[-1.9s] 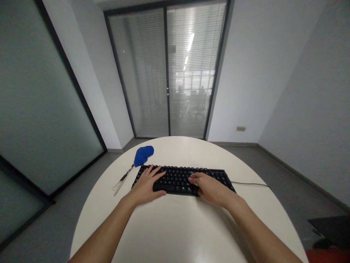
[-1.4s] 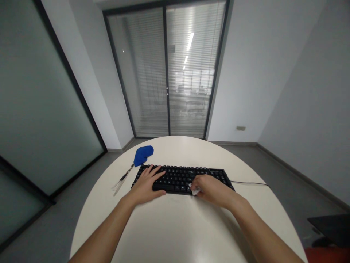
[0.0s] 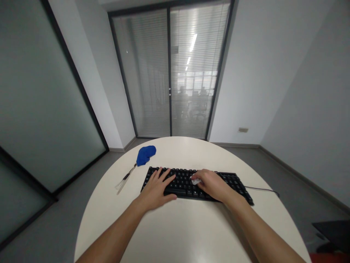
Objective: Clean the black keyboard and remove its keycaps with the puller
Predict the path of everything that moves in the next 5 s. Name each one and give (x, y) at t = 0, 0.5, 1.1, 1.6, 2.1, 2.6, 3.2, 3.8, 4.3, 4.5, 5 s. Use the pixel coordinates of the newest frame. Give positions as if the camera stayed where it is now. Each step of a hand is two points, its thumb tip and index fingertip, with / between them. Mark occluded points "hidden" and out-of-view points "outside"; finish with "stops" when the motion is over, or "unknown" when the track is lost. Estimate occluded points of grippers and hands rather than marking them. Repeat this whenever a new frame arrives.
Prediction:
black keyboard: (196, 185) (196, 185) (196, 185) (196, 185) (196, 185) (196, 185) (196, 185) (201, 190) (207, 194) (204, 193) (204, 193)
crumpled white wipe: (195, 181) (195, 194) (221, 162) (218, 152) (220, 154) stops
black wire keycap puller: (126, 176) (126, 176) (126, 176) (126, 176) (126, 176) (126, 176) (134, 169) (135, 161) (152, 168) stops
right hand: (201, 182)/(191, 180) (200, 195)/(191, 196) (214, 161)/(211, 158) (218, 154)/(215, 152) (212, 155)/(216, 148) (185, 174)/(186, 168) (187, 182)/(187, 172) (189, 183)/(189, 175) (193, 182)/(195, 177) (182, 181)/(181, 173) (177, 185)/(177, 177)

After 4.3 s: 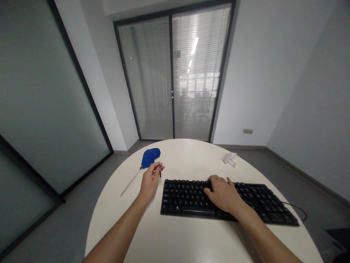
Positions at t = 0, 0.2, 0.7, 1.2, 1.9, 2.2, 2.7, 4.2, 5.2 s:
black wire keycap puller: (160, 172) (160, 171) (162, 172) (163, 173) (172, 178) (183, 185) (178, 167) (174, 172) (176, 170)
left hand: (159, 167)/(161, 165) (159, 166)/(160, 164) (160, 166)/(161, 165) (161, 167)/(163, 167) (173, 173)/(174, 170) (183, 182)/(184, 178) (164, 175)/(166, 172) (169, 182)/(172, 180) (170, 179)/(172, 176)
right hand: (206, 187)/(207, 182) (195, 186)/(193, 177) (191, 191)/(189, 182) (191, 191)/(189, 182) (187, 189)/(187, 182) (181, 190)/(180, 190) (177, 169)/(178, 168) (173, 176)/(174, 176) (174, 173)/(175, 171)

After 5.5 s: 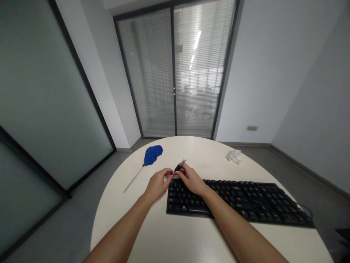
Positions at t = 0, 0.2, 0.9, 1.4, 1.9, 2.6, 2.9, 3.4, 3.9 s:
black wire keycap puller: (178, 168) (179, 167) (178, 170) (197, 169) stops
blue cleaning gel: (153, 154) (153, 154) (153, 154) (153, 154) (152, 153) (146, 153) stops
black keycap: (173, 173) (173, 173) (166, 172) (166, 170) (167, 156) (164, 154) stops
left hand: (173, 176)/(174, 172) (172, 173)/(176, 173) (166, 171)/(167, 171) (165, 169)/(167, 169) (167, 157)/(168, 157) (163, 154)/(165, 154) (165, 155)/(167, 153) (165, 156)/(165, 153) (163, 158)/(166, 155)
right hand: (177, 172)/(176, 169) (177, 172)/(176, 169) (178, 173)/(176, 171) (194, 172)/(194, 168) (194, 172)/(194, 172) stops

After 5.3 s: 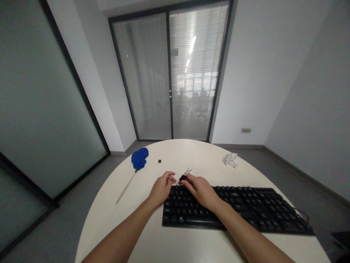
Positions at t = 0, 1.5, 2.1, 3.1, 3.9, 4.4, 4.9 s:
black keycap: hidden (177, 181) (174, 179) (171, 178) (169, 167) (163, 161) (163, 161)
left hand: (172, 179)/(176, 175) (177, 181)/(180, 179) (176, 176)/(175, 178) (170, 178)/(171, 177) (169, 168)/(170, 168) (163, 162)/(165, 161) (162, 162)/(164, 161)
right hand: (183, 181)/(183, 184) (183, 178)/(181, 182) stops

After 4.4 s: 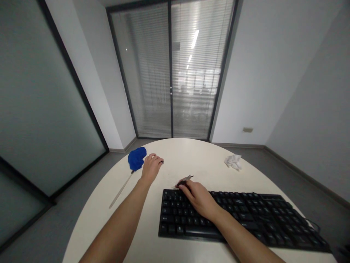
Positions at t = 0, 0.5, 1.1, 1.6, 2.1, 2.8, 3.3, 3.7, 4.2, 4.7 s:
black wire keycap puller: (183, 183) (183, 183) (184, 180) (183, 180) (184, 182) (185, 175) (191, 171) stops
black keycap: hidden hidden hidden hidden hidden hidden (182, 183) (186, 181) (167, 162) (166, 159)
left hand: (162, 163)/(164, 162) (160, 162)/(163, 161) (160, 163)/(162, 160) (172, 171)/(174, 169) (175, 195)/(179, 192) (181, 193)/(180, 191) (182, 186)/(184, 179) (185, 182)/(189, 178) (166, 164)/(168, 162) (165, 162)/(167, 160)
right hand: (181, 186)/(178, 188) (181, 186)/(178, 188) (182, 184)/(180, 188) (183, 183)/(186, 191) (183, 186)/(186, 193) (183, 179)/(183, 186) (189, 174)/(187, 179) (192, 172)/(188, 171) (190, 172)/(187, 173) (190, 173)/(187, 174)

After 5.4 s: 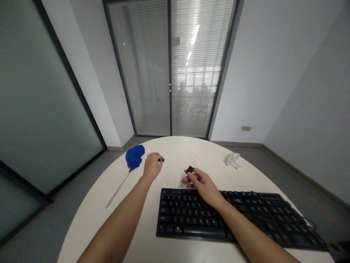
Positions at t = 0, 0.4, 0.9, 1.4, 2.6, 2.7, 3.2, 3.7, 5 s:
black wire keycap puller: (190, 169) (190, 170) (189, 172) (184, 179) (193, 175) (194, 174) (198, 170) (197, 170) (195, 172)
black keycap: hidden hidden hidden hidden (185, 188) (186, 185) (188, 180) (189, 182) (167, 157)
left hand: (161, 161)/(163, 159) (161, 161)/(163, 159) (167, 161)/(168, 158) (178, 190)/(178, 188) (185, 192)/(186, 186) (185, 190)/(187, 184) (186, 182)/(190, 179) (188, 185)/(192, 182) (168, 160)/(169, 158)
right hand: (188, 173)/(185, 175) (188, 173)/(184, 175) (187, 175)/(184, 179) (184, 183)/(187, 190) (190, 179)/(190, 183) (191, 177)/(191, 181) (194, 173)/(193, 175) (193, 174)/(193, 174) (192, 175)/(191, 174)

